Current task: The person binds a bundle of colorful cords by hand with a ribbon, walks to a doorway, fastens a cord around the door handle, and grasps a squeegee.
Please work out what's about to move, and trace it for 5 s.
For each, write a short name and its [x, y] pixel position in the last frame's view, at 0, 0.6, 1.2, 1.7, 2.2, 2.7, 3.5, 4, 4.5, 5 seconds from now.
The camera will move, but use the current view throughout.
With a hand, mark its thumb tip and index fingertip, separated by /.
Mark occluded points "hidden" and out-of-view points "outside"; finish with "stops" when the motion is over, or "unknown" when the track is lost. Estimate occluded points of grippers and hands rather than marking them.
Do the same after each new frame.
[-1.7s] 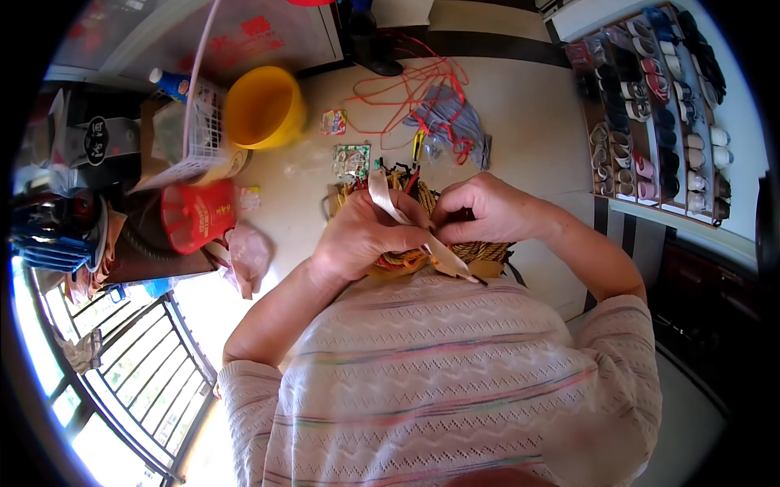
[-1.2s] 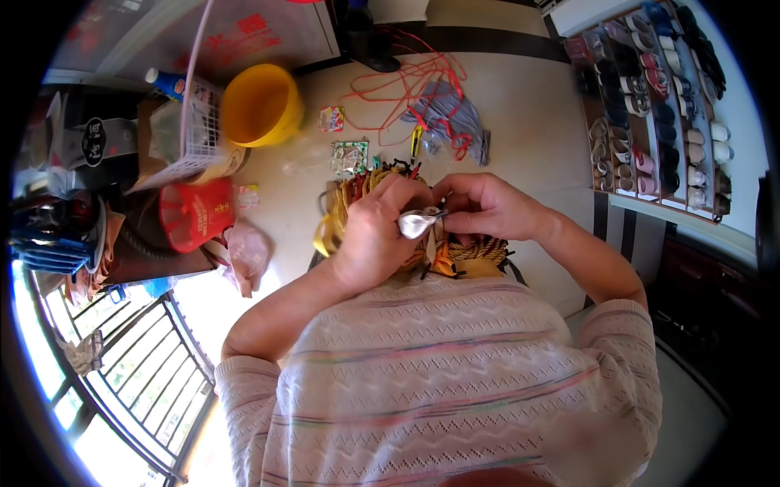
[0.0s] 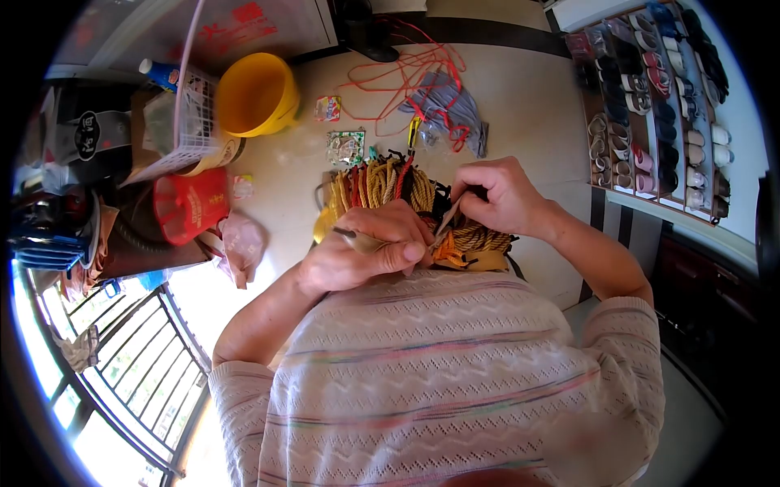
bundle of colorful cords: [414, 219] [416, 216] [413, 217] [410, 214] [412, 213] [411, 213] [400, 212] [407, 201] [408, 198] [402, 211]
cream ribbon: [434, 241] [435, 235] [440, 243] [443, 241] [442, 249] [446, 259] [450, 259] [450, 245] [457, 244] [446, 234]
left hand: [426, 259]/[409, 270] [425, 248]/[425, 245] [421, 249]/[427, 239] [428, 250]/[438, 238] [422, 258]/[431, 246] [426, 254]/[432, 242] [421, 248]/[429, 234] [427, 246]/[430, 235] [429, 250]/[437, 238] [425, 255]/[434, 246]
right hand: [463, 197]/[460, 196] [466, 188]/[460, 192] [456, 172]/[452, 162] [456, 243]/[447, 232] [449, 249]/[445, 244] [447, 252]/[442, 245] [440, 242]/[431, 236] [443, 232]/[438, 233] [446, 235]/[433, 230] [445, 212]/[430, 209]

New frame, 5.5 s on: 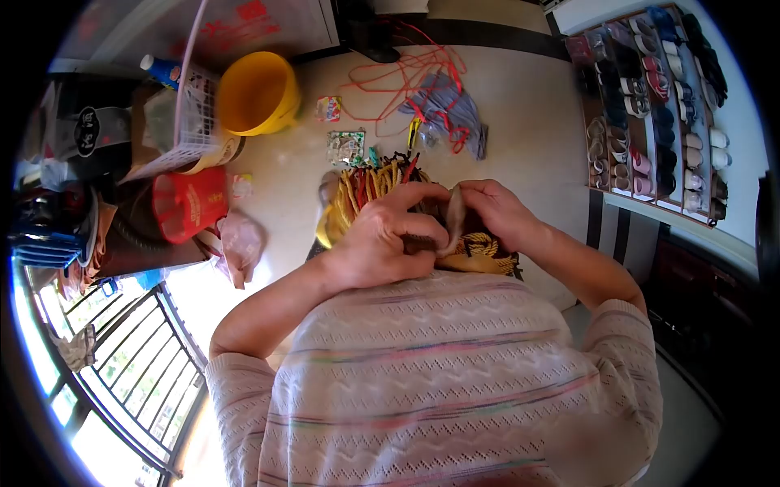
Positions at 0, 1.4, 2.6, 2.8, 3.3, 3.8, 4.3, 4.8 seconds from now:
cream ribbon: [451, 231] [442, 230] [427, 227] [390, 206] [418, 229] [413, 224] [417, 226] [422, 249]
left hand: [432, 255]/[436, 241] [432, 258]/[429, 244] [425, 236]/[437, 228] [427, 234]/[430, 224] [420, 215]/[427, 221] [422, 236]/[424, 224] [428, 228]/[426, 216] [422, 272]/[410, 271]
right hand: [455, 195]/[445, 209] [451, 242]/[444, 232] [450, 220]/[446, 211] [398, 220]/[400, 208] [438, 235]/[446, 229] [438, 224]/[436, 214] [446, 226]/[430, 221] [466, 209]/[460, 207]

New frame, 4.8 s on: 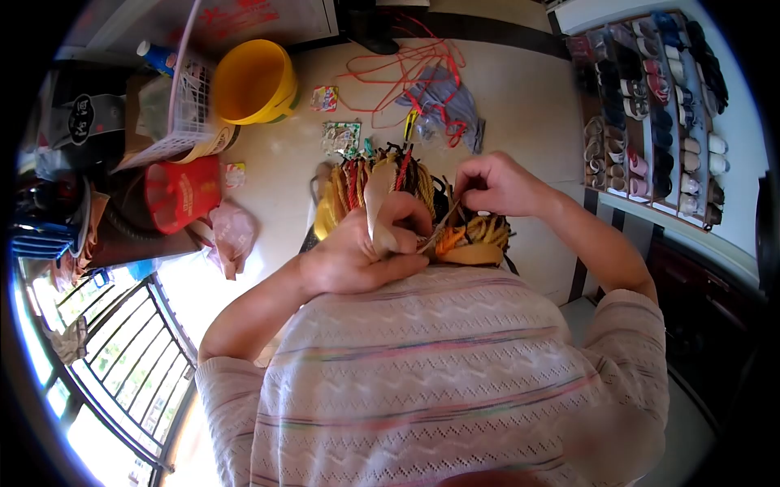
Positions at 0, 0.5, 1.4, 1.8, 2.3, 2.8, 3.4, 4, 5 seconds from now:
bundle of colorful cords: [414, 209] [411, 212] [428, 203] [431, 204] [416, 196] [414, 201] [421, 208] [423, 195] [402, 193]
cream ribbon: [420, 241] [403, 247] [379, 192] [416, 198] [412, 212] [400, 210] [414, 195] [422, 170] [415, 157]
left hand: [421, 264]/[408, 263] [392, 260]/[400, 275] [408, 194]/[408, 221] [435, 212]/[440, 199] [404, 194]/[411, 189] [393, 214]/[398, 200] [399, 182]/[405, 168] [392, 199]/[391, 197] [410, 163]/[411, 145]
right hand: [466, 202]/[460, 199] [449, 212]/[438, 216] [463, 197]/[459, 199] [430, 197]/[425, 189] [428, 234]/[432, 224] [417, 202]/[415, 190] [421, 190]/[413, 180] [458, 139]/[452, 136] [427, 147]/[421, 143]

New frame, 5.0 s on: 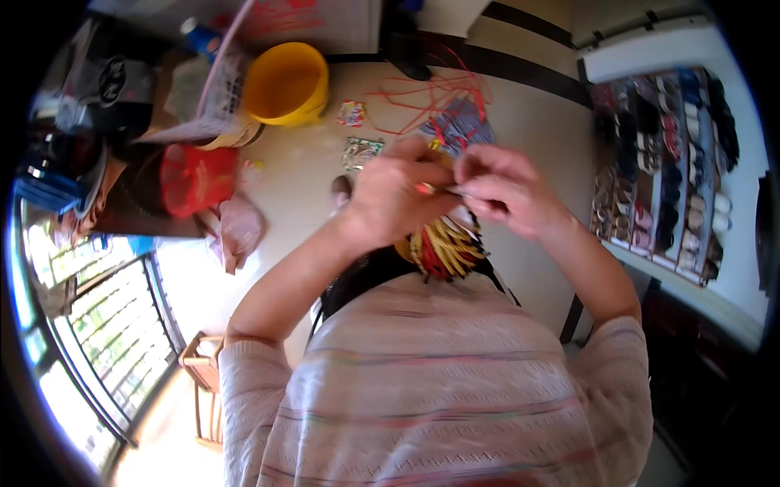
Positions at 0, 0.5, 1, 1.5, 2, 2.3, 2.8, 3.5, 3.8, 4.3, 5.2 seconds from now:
bundle of colorful cords: [439, 225] [450, 229] [466, 236] [476, 189] [563, 100] [622, 100] [647, 69] outside outside outside hidden
cream ribbon: [456, 195] [502, 240] [506, 262] [519, 207] [592, 112] [632, 101] hidden hidden hidden hidden hidden
left hand: [448, 199]/[452, 183] [473, 244]/[479, 230] [488, 262]/[496, 258] [487, 200]/[497, 198] [510, 92]/[510, 89] [573, 88]/[571, 88] [647, 65]/[649, 59] outside outside outside unknown
right hand: [470, 189]/[465, 184] [533, 245]/[531, 251] [518, 262]/[523, 270] [538, 212]/[535, 224] [603, 108]/[597, 115] [636, 100]/[631, 103] [647, 64]/[645, 69] [644, 6]/[640, 6] outside unknown

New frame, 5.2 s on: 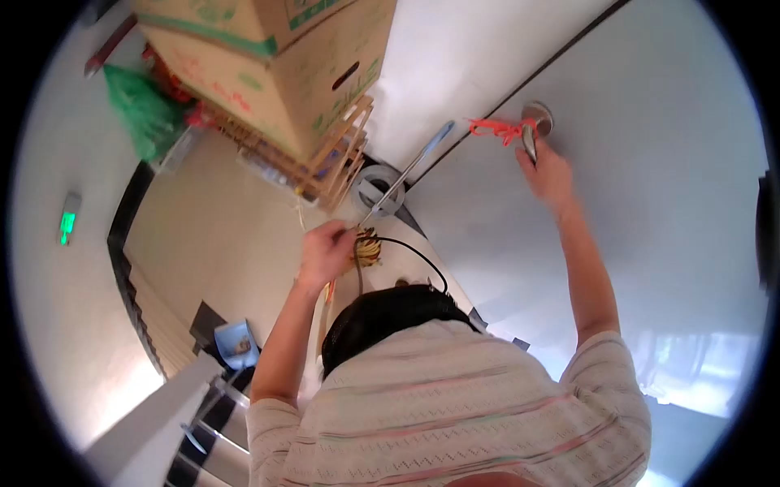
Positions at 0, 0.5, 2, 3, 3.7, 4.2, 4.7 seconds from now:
bundle of colorful cords: [361, 248] [425, 106] [267, 218] [265, 214] [287, 276] [303, 311] [284, 314]
blue broom with metal handle: [392, 191] [392, 191] [392, 191] [392, 191] [392, 191] [371, 204] [290, 204]
left hand: [353, 233]/[350, 238] [468, 68]/[475, 70] [262, 228]/[266, 228] [258, 222]/[263, 223] [280, 284]/[283, 283] [318, 328]/[317, 330] [310, 325]/[310, 327]
right hand: [520, 151]/[532, 151] [519, 150]/[529, 155] [523, 147]/[537, 159] [527, 148]/[537, 159] [435, 164]/[437, 161] [398, 156]/[405, 163] [279, 186]/[287, 187]

